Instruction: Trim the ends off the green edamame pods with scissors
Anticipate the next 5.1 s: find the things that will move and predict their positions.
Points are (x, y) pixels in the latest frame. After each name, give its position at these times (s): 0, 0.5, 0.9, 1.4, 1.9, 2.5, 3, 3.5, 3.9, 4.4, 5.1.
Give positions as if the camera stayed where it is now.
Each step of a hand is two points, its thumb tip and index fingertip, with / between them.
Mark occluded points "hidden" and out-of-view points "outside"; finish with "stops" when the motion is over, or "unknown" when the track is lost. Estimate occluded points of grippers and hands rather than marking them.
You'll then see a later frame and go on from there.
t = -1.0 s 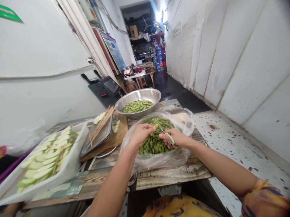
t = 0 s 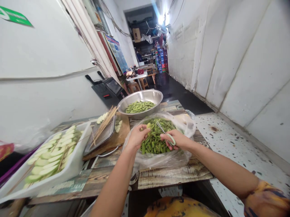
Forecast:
left hand: (153, 128)/(149, 128) (154, 125)/(151, 128) (156, 127)/(153, 131) (155, 129)/(152, 131) (143, 111)/(142, 105) (152, 128)/(152, 128) (158, 132)/(157, 132) (158, 134)/(155, 136) (154, 129)/(150, 131) (156, 131)/(153, 132) (148, 127)/(147, 127)
right hand: (159, 136)/(164, 143) (158, 137)/(161, 143) (159, 137)/(162, 143) (158, 140)/(163, 147) (162, 129)/(163, 136) (160, 132)/(163, 138) (159, 138)/(165, 144) (158, 140)/(163, 146) (158, 140)/(161, 146) (157, 140)/(162, 147) (159, 135)/(162, 141)

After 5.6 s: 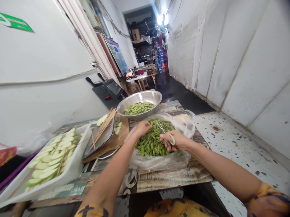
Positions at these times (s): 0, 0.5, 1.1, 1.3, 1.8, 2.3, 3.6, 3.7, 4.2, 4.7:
scissors with pale green handles: (165, 133) (165, 136) (164, 137) (164, 139) (164, 137) (165, 136) (163, 138) stops
left hand: (153, 127)/(151, 127) (154, 131)/(155, 132) (156, 132)/(155, 136) (155, 135)/(155, 137) (154, 130)/(151, 132) (157, 131)/(155, 134) (148, 134)/(149, 134) (148, 135)/(151, 134) (149, 132)/(148, 131) (155, 135)/(154, 135)
right hand: (159, 135)/(161, 141) (158, 137)/(160, 144) (157, 141)/(163, 146) (157, 142)/(163, 148) (157, 138)/(160, 146) (157, 139)/(161, 145) (157, 141)/(161, 148) (157, 142)/(161, 148) (157, 141)/(161, 147) (156, 144)/(163, 148)

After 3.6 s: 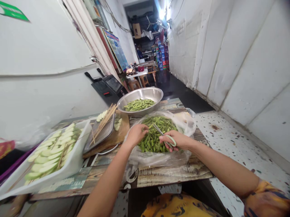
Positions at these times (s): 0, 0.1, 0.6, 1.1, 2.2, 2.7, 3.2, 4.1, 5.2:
green edamame pod: hidden hidden (147, 128) (152, 130) (149, 129) (136, 133) hidden hidden hidden
left hand: (148, 131)/(150, 130) (149, 132)/(151, 131) (150, 128)/(149, 128) (156, 131)/(155, 131) (157, 128)/(153, 132) (140, 127)/(140, 126) unknown

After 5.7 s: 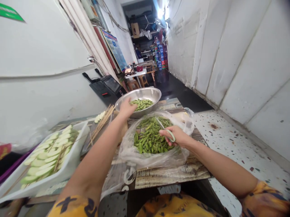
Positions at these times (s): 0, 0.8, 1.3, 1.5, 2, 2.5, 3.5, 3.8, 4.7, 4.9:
scissors with pale green handles: (165, 130) (163, 136) (162, 137) (163, 136) (163, 137) (162, 136) (166, 128) (164, 135) (163, 136) (162, 137)
left hand: (139, 105)/(136, 99) (152, 127)/(152, 132) (150, 128)/(149, 126) (153, 131)/(154, 129) (155, 134)/(156, 131) (150, 129)/(146, 128) (150, 136)/(152, 133) unknown
right hand: (158, 131)/(161, 138) (155, 141)/(164, 144) (156, 143)/(166, 147) (156, 142)/(165, 145) (155, 140)/(165, 145) (155, 141)/(162, 145) (160, 129)/(162, 135) (157, 137)/(164, 143) (156, 140)/(162, 144) (156, 141)/(162, 144)

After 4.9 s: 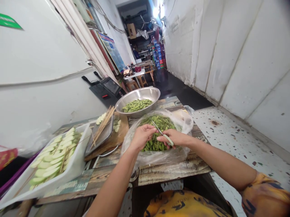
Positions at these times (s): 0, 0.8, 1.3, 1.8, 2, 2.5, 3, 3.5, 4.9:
scissors with pale green handles: (163, 134) (167, 126) (166, 127) (165, 130) (164, 132) (163, 134) (163, 133) (163, 133) (166, 128)
right hand: (156, 139)/(163, 142) (160, 127)/(164, 132) (159, 130)/(163, 135) (158, 132)/(162, 137) (157, 135)/(163, 140) (157, 138)/(167, 142) (156, 136)/(161, 141) (156, 137)/(163, 141) (159, 130)/(163, 135)

